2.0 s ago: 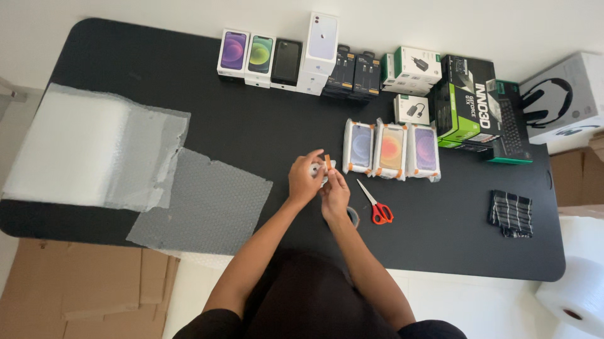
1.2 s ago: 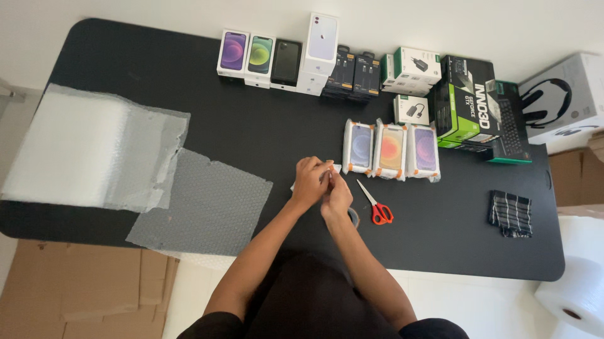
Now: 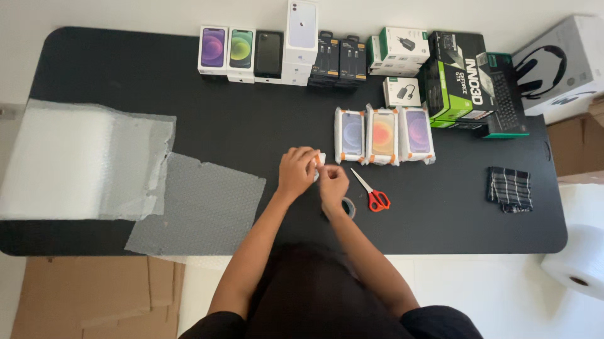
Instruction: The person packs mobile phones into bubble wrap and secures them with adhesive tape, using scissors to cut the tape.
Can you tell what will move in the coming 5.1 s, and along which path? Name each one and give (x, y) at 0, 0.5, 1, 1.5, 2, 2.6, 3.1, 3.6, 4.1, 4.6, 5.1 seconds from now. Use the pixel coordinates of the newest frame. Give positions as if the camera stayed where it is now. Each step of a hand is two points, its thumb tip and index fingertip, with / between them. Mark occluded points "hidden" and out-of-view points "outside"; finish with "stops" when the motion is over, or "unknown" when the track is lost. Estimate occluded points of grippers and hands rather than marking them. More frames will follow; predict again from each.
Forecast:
bubble-wrapped blue phone box: (314, 164) (307, 170) (299, 181) (305, 177) stops
orange tape roll: (343, 209) (343, 209) (338, 213) (342, 198) (350, 186) (351, 194) (330, 197) (340, 205) (351, 209) (371, 209) (371, 201)
left hand: (314, 161)/(318, 155) (309, 185)/(294, 156) (296, 171)/(281, 161) (326, 181)/(321, 172) (321, 172)/(320, 169) (320, 175)/(325, 174) (311, 183)/(308, 182) (336, 190)/(319, 170) (346, 186)/(348, 184) (365, 189)/(370, 187) (371, 193)/(363, 178)
right hand: (321, 164)/(323, 167) (322, 164)/(316, 152) (331, 201)/(339, 188) (347, 190)/(345, 183) (363, 193)/(366, 169) (361, 196)/(362, 183) (344, 188)/(347, 192) (347, 188)/(347, 187) (354, 190)/(366, 168) (366, 195)/(364, 188) (378, 200)/(383, 193)

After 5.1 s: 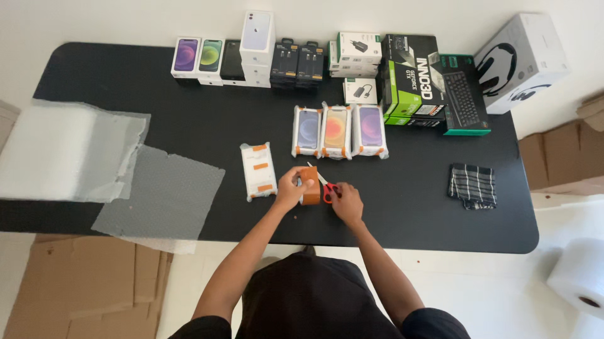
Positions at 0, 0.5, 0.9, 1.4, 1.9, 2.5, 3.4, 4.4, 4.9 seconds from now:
bubble-wrapped blue phone box: (259, 170) (259, 170) (259, 170) (259, 170) (259, 170) (259, 170) (259, 170) (261, 166) (255, 159)
orange tape roll: (309, 186) (290, 193) (270, 195) (260, 193) (256, 190) (286, 189) (311, 184) (279, 182) (279, 182)
red-handled scissors: (326, 186) (321, 184) (324, 173) (310, 179) (313, 180) (333, 187) stops
left hand: (315, 181)/(309, 168) (302, 185)/(293, 167) (285, 186)/(280, 166) (286, 187)/(284, 170) (288, 186)/(288, 168) (305, 188)/(307, 159) (313, 186)/(311, 172) (250, 153)/(244, 143) (244, 149)/(246, 145)
right hand: (330, 192)/(337, 185) (328, 191)/(333, 187) (331, 190)/(328, 177) (312, 193)/(312, 181) (315, 195)/(317, 185) (342, 198)/(347, 188) (323, 169)/(325, 167) (270, 173)/(286, 154) (262, 148)/(263, 154)

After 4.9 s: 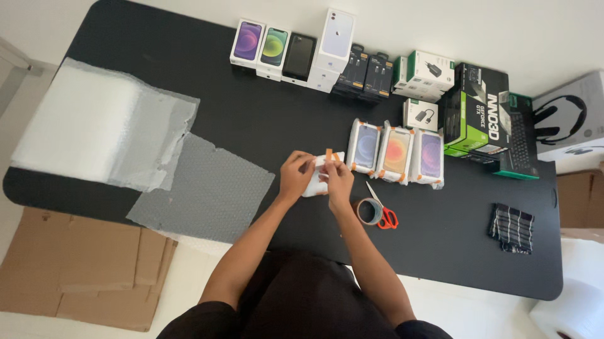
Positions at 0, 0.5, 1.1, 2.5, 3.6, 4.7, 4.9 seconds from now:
bubble-wrapped blue phone box: (322, 173) (325, 150) (325, 146) (327, 153) (323, 150) (329, 148) (341, 153)
left hand: (313, 162)/(315, 158) (316, 147)/(318, 141) (314, 148)/(315, 147) (318, 161)/(321, 151) (313, 149)/(317, 144) (327, 152)/(322, 143) (327, 147)/(327, 133)
right hand: (328, 162)/(327, 168) (322, 148)/(320, 152) (320, 145)/(318, 149) (322, 153)/(322, 160) (318, 154)/(317, 158) (325, 150)/(331, 153) (358, 155)/(349, 166)

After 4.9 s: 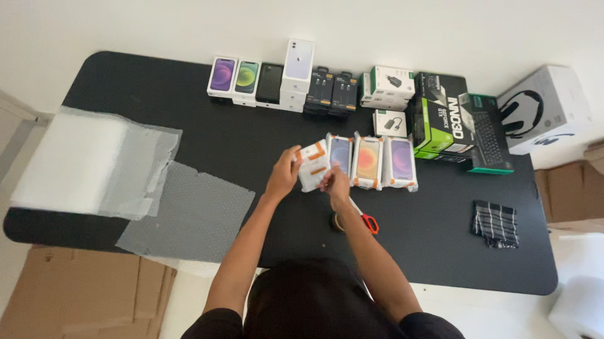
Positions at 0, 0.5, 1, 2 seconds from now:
bubble-wrapped blue phone box: (312, 164) (325, 159) (337, 187) (338, 161)
left hand: (300, 160)/(300, 147) (321, 188)/(306, 159) (325, 189)/(295, 158) (332, 175)/(322, 171)
right hand: (333, 166)/(326, 176) (333, 175)/(337, 169) (351, 196)/(351, 175) (344, 184)/(351, 174)

